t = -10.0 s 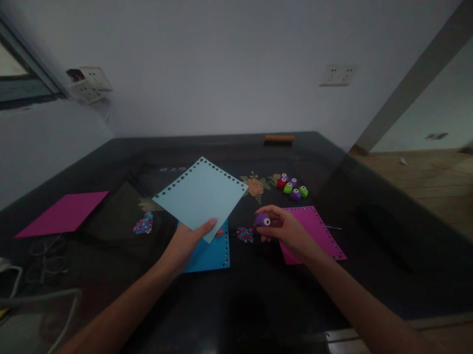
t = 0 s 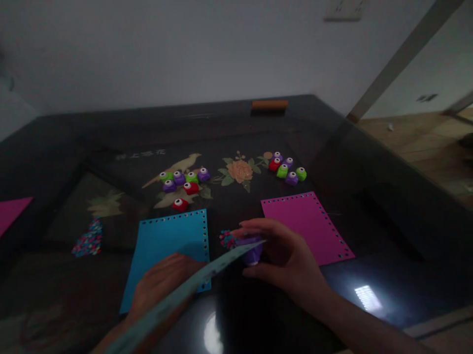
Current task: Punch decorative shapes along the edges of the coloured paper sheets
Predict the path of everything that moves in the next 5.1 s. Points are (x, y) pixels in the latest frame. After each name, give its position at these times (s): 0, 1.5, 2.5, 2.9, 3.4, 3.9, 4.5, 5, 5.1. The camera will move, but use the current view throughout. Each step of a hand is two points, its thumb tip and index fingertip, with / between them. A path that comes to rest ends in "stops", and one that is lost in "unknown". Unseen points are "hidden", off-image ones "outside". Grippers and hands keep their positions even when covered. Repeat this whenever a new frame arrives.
light blue paper sheet: (188, 287) (187, 251) (186, 230) (203, 228) (199, 241) (208, 240) (193, 230) (181, 221) (179, 220)
purple craft punch: (251, 250) (250, 236) (245, 226) (250, 221) (248, 223) (247, 224) (250, 218) (260, 209) (264, 206)
left hand: (197, 276)/(211, 271) (202, 278)/(206, 270) (213, 270)/(215, 279) (215, 271)/(211, 264) (216, 277)/(211, 269) (210, 282)/(207, 272) unknown
right hand: (242, 278)/(244, 226) (246, 246)/(251, 217) (243, 233)/(241, 221) (247, 228)/(246, 217) (247, 230)/(248, 220) (247, 230)/(247, 223) (248, 226)/(248, 216) (258, 216)/(260, 204) (262, 214)/(263, 198)

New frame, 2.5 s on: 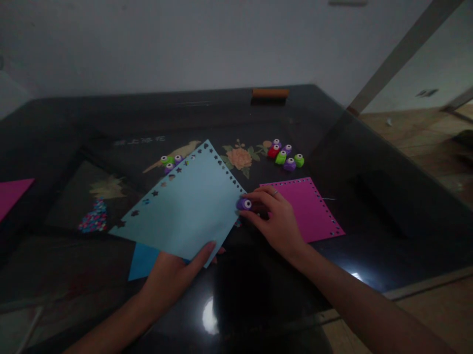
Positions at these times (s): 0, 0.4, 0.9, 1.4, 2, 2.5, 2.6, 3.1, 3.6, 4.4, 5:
light blue paper sheet: (188, 206) (204, 206) (201, 218) (209, 219) (195, 209) (183, 200) (182, 198) (180, 194) stops
purple craft punch: (245, 205) (249, 201) (247, 203) (246, 205) (250, 199) (260, 189) (264, 186) (256, 199) (234, 203) (235, 196) (235, 196)
left hand: (214, 241)/(216, 251) (216, 243)/(212, 239) (217, 249)/(212, 244) (211, 255)/(208, 248) unknown
right hand: (242, 211)/(241, 200) (246, 207)/(245, 198) (246, 210)/(247, 201) (246, 210)/(247, 204) (248, 206)/(248, 197) (257, 195)/(259, 185) (260, 193)/(262, 179) (256, 197)/(256, 193) (231, 202)/(232, 196) (236, 196)/(236, 189) (235, 193)/(234, 188)

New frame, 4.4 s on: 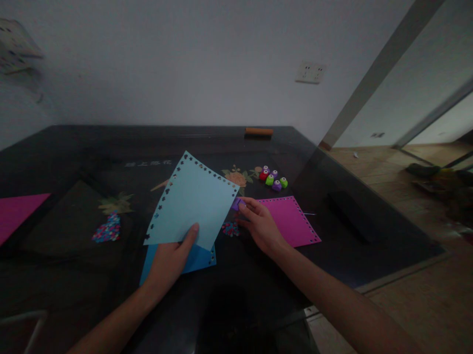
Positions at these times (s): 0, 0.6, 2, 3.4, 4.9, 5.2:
light blue paper sheet: (193, 203) (193, 203) (197, 209) (230, 222) (293, 220) (291, 220)
purple craft punch: (238, 205) (238, 204) (265, 175) (262, 181) stops
left hand: (194, 224)/(195, 219) (195, 224)/(194, 214) (197, 225)/(194, 225) (216, 233)/(213, 228) (262, 242)/(272, 230) (264, 247)/(272, 229)
right hand: (238, 205)/(237, 202) (237, 203)/(235, 201) (264, 179)/(262, 174) (255, 218)/(258, 222) (305, 214)/(305, 200) (303, 215)/(303, 200)

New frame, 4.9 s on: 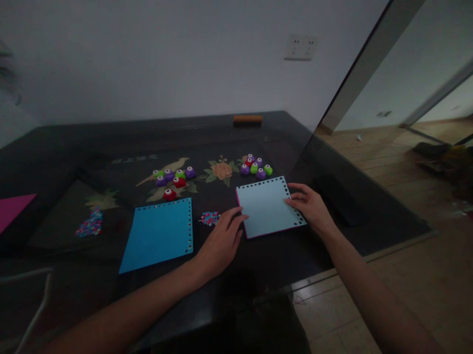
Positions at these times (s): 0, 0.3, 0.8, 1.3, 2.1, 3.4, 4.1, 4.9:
left hand: (239, 229)/(249, 217) (241, 233)/(250, 216) (242, 234)/(250, 219) (239, 231)/(243, 210) (246, 232)/(247, 212) (293, 269)/(300, 248) (254, 260)/(266, 245) (254, 261)/(265, 240)
right hand: (284, 200)/(287, 186) (283, 201)/(286, 186) (282, 201)/(284, 187) (289, 195)/(292, 186) (287, 199)/(286, 190) (256, 185)/(253, 188) (257, 188)/(253, 188) (259, 187)/(255, 189)

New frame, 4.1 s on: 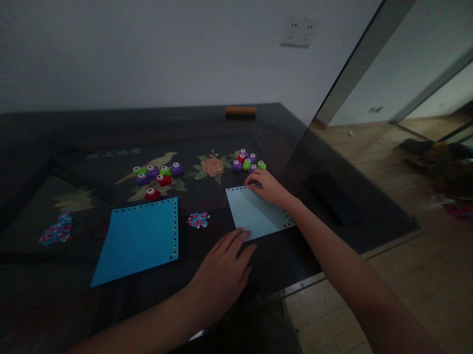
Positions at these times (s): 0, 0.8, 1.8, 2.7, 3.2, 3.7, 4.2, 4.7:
bright blue paper sheet: (140, 239) (140, 239) (140, 239) (140, 238) (137, 238) (120, 231) (146, 212) (184, 191)
left hand: (245, 267)/(258, 249) (245, 267)/(257, 244) (132, 221)/(132, 201) (137, 227)/(132, 206) (126, 221)/(124, 209) (108, 211)/(105, 207) (139, 225)/(131, 246) (173, 206)/(167, 224)
right hand: (250, 186)/(246, 187) (252, 186)/(248, 187) (190, 207)/(186, 197) (171, 216)/(172, 201) (172, 213)/(172, 203) (157, 213)/(172, 212) (181, 200)/(195, 202) (223, 193)/(225, 205)

